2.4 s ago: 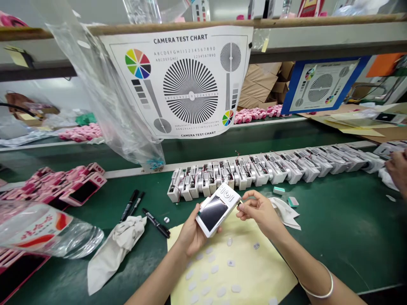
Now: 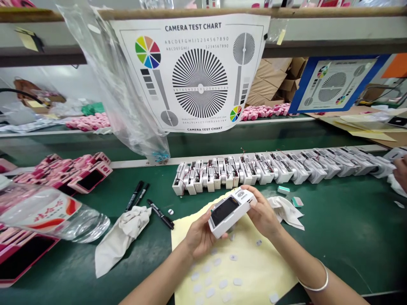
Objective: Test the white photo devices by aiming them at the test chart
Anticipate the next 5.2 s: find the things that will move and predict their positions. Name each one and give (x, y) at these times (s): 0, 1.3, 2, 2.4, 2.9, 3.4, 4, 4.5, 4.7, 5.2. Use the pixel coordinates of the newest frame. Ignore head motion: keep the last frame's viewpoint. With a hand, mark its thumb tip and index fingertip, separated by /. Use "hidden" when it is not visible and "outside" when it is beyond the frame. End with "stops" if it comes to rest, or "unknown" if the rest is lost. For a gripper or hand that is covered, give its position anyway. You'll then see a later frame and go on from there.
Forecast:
white digital camera: (231, 212) (249, 188) (249, 189) (249, 189) (248, 190) (249, 191) (249, 194) (239, 199) (236, 206) (236, 215)
crumpled off-white cloth: (122, 236) (122, 236) (122, 236) (122, 236) (122, 236) (108, 244) (150, 229) (143, 228) stops
left hand: (212, 208)/(223, 201) (234, 238)/(230, 227) (175, 206)/(173, 208) (175, 207)/(172, 209) (176, 210)/(172, 210) (157, 209)/(161, 204) (156, 222)/(155, 214) (227, 223)/(217, 184) (225, 224)/(213, 190) (224, 225)/(219, 202)
right hand: (249, 201)/(243, 188) (260, 182)/(261, 180) (261, 184)/(261, 180) (259, 184)/(260, 180) (258, 185)/(259, 181) (259, 185)/(259, 181) (259, 190)/(260, 183) (251, 193)/(250, 188) (249, 197)/(246, 193) (260, 201)/(245, 200)

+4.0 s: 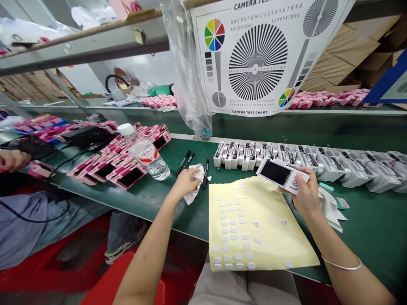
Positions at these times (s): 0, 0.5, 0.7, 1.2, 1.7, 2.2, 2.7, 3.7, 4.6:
white digital camera: (282, 176) (272, 178) (268, 182) (267, 188) (267, 188) (266, 188) (273, 199) (264, 202) (268, 192)
left hand: (199, 179)/(198, 173) (256, 195)/(254, 160) (253, 195)/(248, 164) (253, 193)/(253, 174) (254, 193)/(252, 173) (255, 194)/(254, 173) (246, 194)/(247, 191) (247, 197)/(246, 186) (258, 210)/(246, 176)
right hand: (295, 173)/(298, 170) (286, 174)/(285, 171) (283, 177)/(280, 174) (296, 180)/(278, 178) (295, 178)/(278, 177) (293, 178)/(277, 178) (310, 221)/(291, 206) (295, 186)/(280, 186) (300, 178)/(279, 180)

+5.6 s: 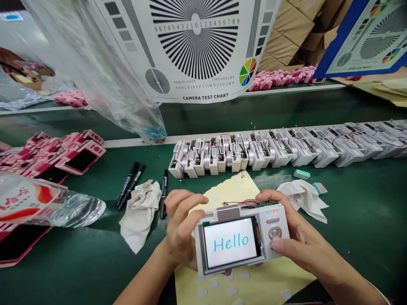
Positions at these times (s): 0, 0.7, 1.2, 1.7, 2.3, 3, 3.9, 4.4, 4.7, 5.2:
white digital camera: (242, 239) (238, 216) (236, 208) (233, 218) (236, 206) (236, 214) (235, 205) stops
left hand: (230, 254)/(211, 220) (231, 234)/(215, 195) (232, 227)/(216, 191) (239, 252)/(215, 204) (234, 225)/(216, 191) (220, 217)/(219, 207) (234, 224)/(213, 191) (230, 215)/(213, 191) stops
right hand: (271, 240)/(257, 198) (258, 219)/(251, 184) (257, 211)/(253, 182) (252, 214)/(241, 186) (253, 208)/(251, 181) (251, 207)/(248, 180) (255, 206)/(252, 180) (253, 205)/(251, 178) stops

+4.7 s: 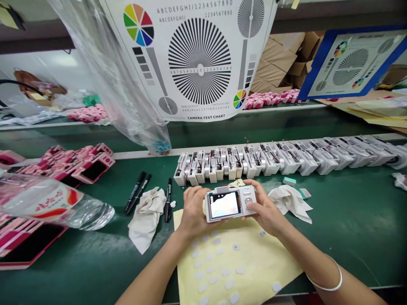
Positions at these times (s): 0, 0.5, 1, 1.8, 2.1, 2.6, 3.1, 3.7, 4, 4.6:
right hand: (245, 205)/(245, 183) (245, 204)/(243, 182) (244, 204)/(243, 184) (246, 201)/(243, 185) (246, 200)/(243, 186) (246, 200)/(243, 185) (245, 201)/(243, 185) (245, 197)/(243, 188) stops

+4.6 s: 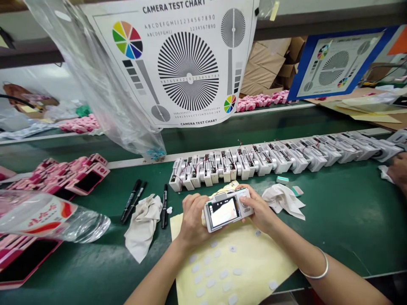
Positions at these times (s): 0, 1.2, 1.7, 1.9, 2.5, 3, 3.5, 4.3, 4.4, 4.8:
white digital camera: (228, 210) (227, 209) (228, 209) (228, 209) (227, 207) (227, 207) (227, 208) (227, 208) (227, 209) (225, 219)
left hand: (224, 219)/(212, 200) (222, 217)/(211, 199) (221, 217)/(211, 199) (221, 217)/(211, 199) (221, 216)/(211, 198) (222, 216)/(211, 198) (222, 216)/(211, 198) (222, 217)/(210, 198) (223, 220)/(210, 199) (232, 247)/(211, 211)
right hand: (238, 197)/(237, 189) (238, 198)/(236, 189) (238, 199)/(237, 190) (238, 199)/(237, 190) (239, 195)/(236, 187) (239, 194)/(236, 187) (239, 194)/(236, 187) (239, 194)/(236, 188) (239, 194)/(235, 188) (234, 199)/(226, 197)

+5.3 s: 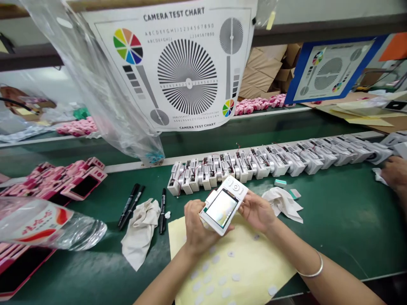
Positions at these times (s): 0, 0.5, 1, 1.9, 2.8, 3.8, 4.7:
white digital camera: (224, 204) (283, 168) (284, 166) (277, 171) (279, 169) (274, 169) (273, 169)
left hand: (234, 227)/(208, 206) (292, 185)/(283, 183) (285, 191)/(289, 185) (286, 193)/(292, 190) (287, 194)/(292, 185) (275, 182)/(271, 178) (282, 187)/(274, 187)
right hand: (240, 197)/(236, 185) (285, 158)/(283, 159) (286, 158)/(278, 158) (277, 161)/(271, 162) (284, 157)/(276, 157) (280, 159)/(273, 159) (278, 161)/(271, 162)

